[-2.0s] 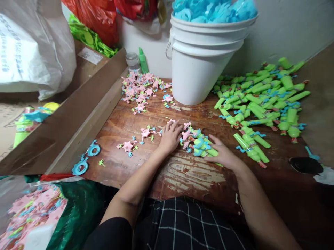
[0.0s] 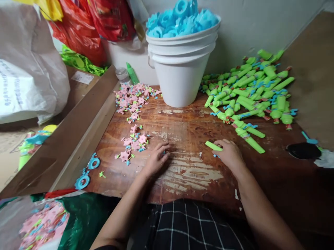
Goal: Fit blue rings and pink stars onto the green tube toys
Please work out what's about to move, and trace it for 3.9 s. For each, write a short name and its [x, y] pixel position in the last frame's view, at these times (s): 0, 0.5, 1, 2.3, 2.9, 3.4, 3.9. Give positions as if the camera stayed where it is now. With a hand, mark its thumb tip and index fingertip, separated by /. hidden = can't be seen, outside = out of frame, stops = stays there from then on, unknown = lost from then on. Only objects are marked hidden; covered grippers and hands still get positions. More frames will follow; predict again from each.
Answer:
green tube toy: [216, 147] [203, 158] [187, 158] [185, 171] [187, 163] [195, 165] [190, 167]
blue ring: [164, 152] [159, 150] [164, 162] [179, 162] [181, 159] [188, 162] [183, 163]
pink star: [142, 139] [142, 139] [142, 139] [142, 139] [149, 146] [166, 155] [166, 155]
left hand: [166, 152]/[170, 147] [159, 153]/[163, 144] [154, 146]/[154, 138] [173, 157]/[174, 145] [153, 149]/[152, 139] [171, 158]/[172, 147] [172, 159]/[173, 148]
right hand: [214, 149]/[214, 145] [204, 161]/[207, 157] [189, 164]/[185, 153] [183, 171]/[183, 173] [186, 169]/[186, 161] [194, 169]/[193, 162] [188, 169]/[188, 162]

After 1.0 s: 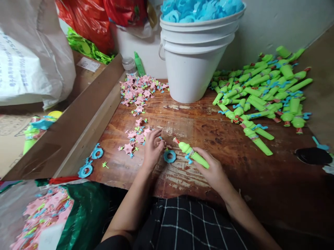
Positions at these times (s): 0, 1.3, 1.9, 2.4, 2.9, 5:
green tube toy: [193, 154] [191, 167] [192, 159] [200, 162] [195, 163] hidden
blue ring: [170, 156] [186, 157] [187, 155] [193, 158] [188, 159] hidden
pink star: [148, 132] [148, 132] [159, 138] [173, 149] [173, 149] hidden
left hand: [160, 139]/[160, 131] [181, 151]/[181, 140] [159, 142]/[159, 132] [176, 153]/[177, 142] [177, 155]/[178, 143] [216, 186]/[222, 174]
right hand: [196, 160]/[192, 149] [190, 166]/[189, 168] [192, 164]/[191, 157] [199, 165]/[198, 158] [194, 165]/[193, 158] unknown

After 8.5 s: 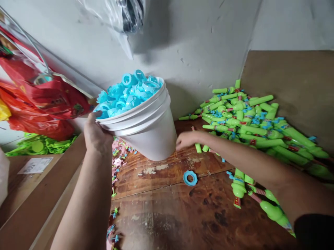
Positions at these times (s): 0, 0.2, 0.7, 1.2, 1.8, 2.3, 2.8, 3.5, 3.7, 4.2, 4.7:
white bucket of blue rings: [140, 119] [141, 119] [138, 123] [143, 121] [134, 152] [146, 161] [150, 155] stops
pile of green tube toys: [248, 125] [246, 124] [241, 127] [248, 133] stops
green tube toy: hidden hidden hidden hidden hidden hidden hidden hidden [279, 218] [277, 219] [284, 249]
right hand: [177, 150]/[179, 145] [181, 124]/[182, 119] [176, 109]/[178, 107] [169, 76]/[168, 84] [192, 105]/[194, 99] [181, 148]/[182, 136] [182, 147]/[175, 142] [234, 197]/[221, 178] [275, 221]/[271, 199] [274, 229]/[272, 208] outside/[279, 234]

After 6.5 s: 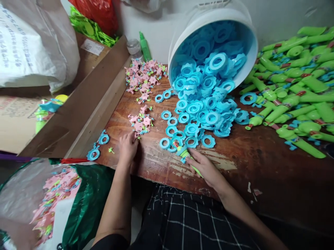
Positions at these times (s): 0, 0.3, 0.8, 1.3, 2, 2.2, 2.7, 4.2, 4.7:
green tube toy: [189, 160] [191, 160] [215, 173] [218, 170] [217, 174] [217, 175] [213, 174] [216, 160] [216, 160]
blue ring: [182, 151] [184, 152] [205, 168] [208, 164] [205, 167] [205, 169] [201, 167] [213, 157] [213, 157]
pink star: [131, 136] [148, 143] [189, 152] [187, 157] [187, 157] [187, 157] [186, 157] [197, 147] [197, 147]
green tube toy: hidden hidden hidden hidden hidden hidden hidden [278, 112] [190, 160]
blue ring: hidden hidden hidden hidden hidden hidden [182, 142] [171, 139] [173, 144]
left hand: [135, 139]/[134, 132] [142, 142]/[143, 135] [189, 157]/[190, 147] [190, 161]/[192, 151] [189, 161]/[193, 154] [189, 161]/[192, 150] [190, 163]/[192, 151] [173, 143]/[168, 130] [165, 136]/[179, 134]
right hand: [185, 157]/[183, 148] [190, 159]/[186, 149] [213, 175]/[210, 165] [217, 173]/[215, 163] [214, 176]/[212, 166] [215, 178]/[212, 168] [212, 176]/[208, 166] [265, 116]/[292, 97] [191, 164]/[190, 155]

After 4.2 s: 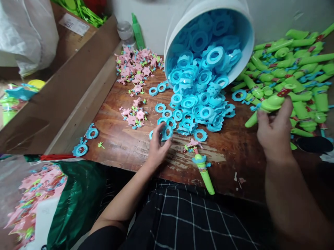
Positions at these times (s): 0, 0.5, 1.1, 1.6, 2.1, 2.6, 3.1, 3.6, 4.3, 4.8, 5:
green tube toy: [267, 108] [182, 152] [181, 159] [189, 153] [199, 159] [193, 158] [186, 152] [192, 150] [213, 161] stops
blue ring: [166, 133] [168, 138] [179, 155] [185, 150] [193, 157] [190, 157] [188, 155] [192, 148] [192, 167] stops
pink star: hidden [140, 116] [137, 110] [138, 116] [179, 146] [178, 147] [177, 147] [178, 143] [175, 161] stops
green tube toy: hidden hidden hidden hidden hidden hidden hidden hidden [262, 132] [180, 152] [178, 151]
blue ring: hidden hidden [154, 135] [154, 135] [154, 135] [154, 135] [154, 135] [154, 135] [155, 140] [166, 137] [173, 145]
left hand: [169, 137]/[164, 124] [160, 130]/[175, 128] [146, 116]/[148, 108] [152, 114]/[141, 114] [178, 148]/[181, 137] [177, 151]/[181, 140] [179, 152]/[181, 137] [177, 149]/[178, 133] [162, 137]/[157, 142] [162, 128]/[165, 125] [167, 136]/[164, 123]
right hand: [255, 111]/[279, 94] [186, 158]/[185, 149] [184, 161]/[182, 155] [190, 157]/[188, 148] [200, 165]/[197, 156] [196, 164]/[194, 156] [197, 162]/[196, 157] [198, 155]/[197, 148] [257, 134]/[259, 128] [181, 159]/[180, 145] [176, 158]/[175, 150]

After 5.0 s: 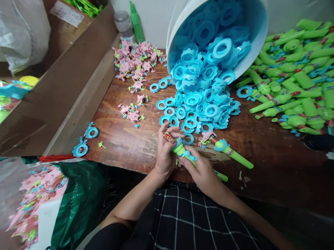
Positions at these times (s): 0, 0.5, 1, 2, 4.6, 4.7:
green tube toy: [183, 151] [183, 154] [191, 164] [202, 162] hidden hidden
blue ring: [177, 145] [175, 148] [184, 161] [194, 156] hidden hidden
pink star: [141, 99] [141, 97] [163, 132] [181, 147] hidden hidden
left hand: [172, 136]/[168, 122] [142, 100]/[143, 89] [164, 133]/[158, 119] [181, 151]/[184, 139] [196, 146]/[199, 138] [196, 144]/[199, 136]
right hand: [181, 159]/[179, 150] [184, 158]/[180, 147] [191, 169]/[188, 158] [203, 164]/[200, 153] unknown

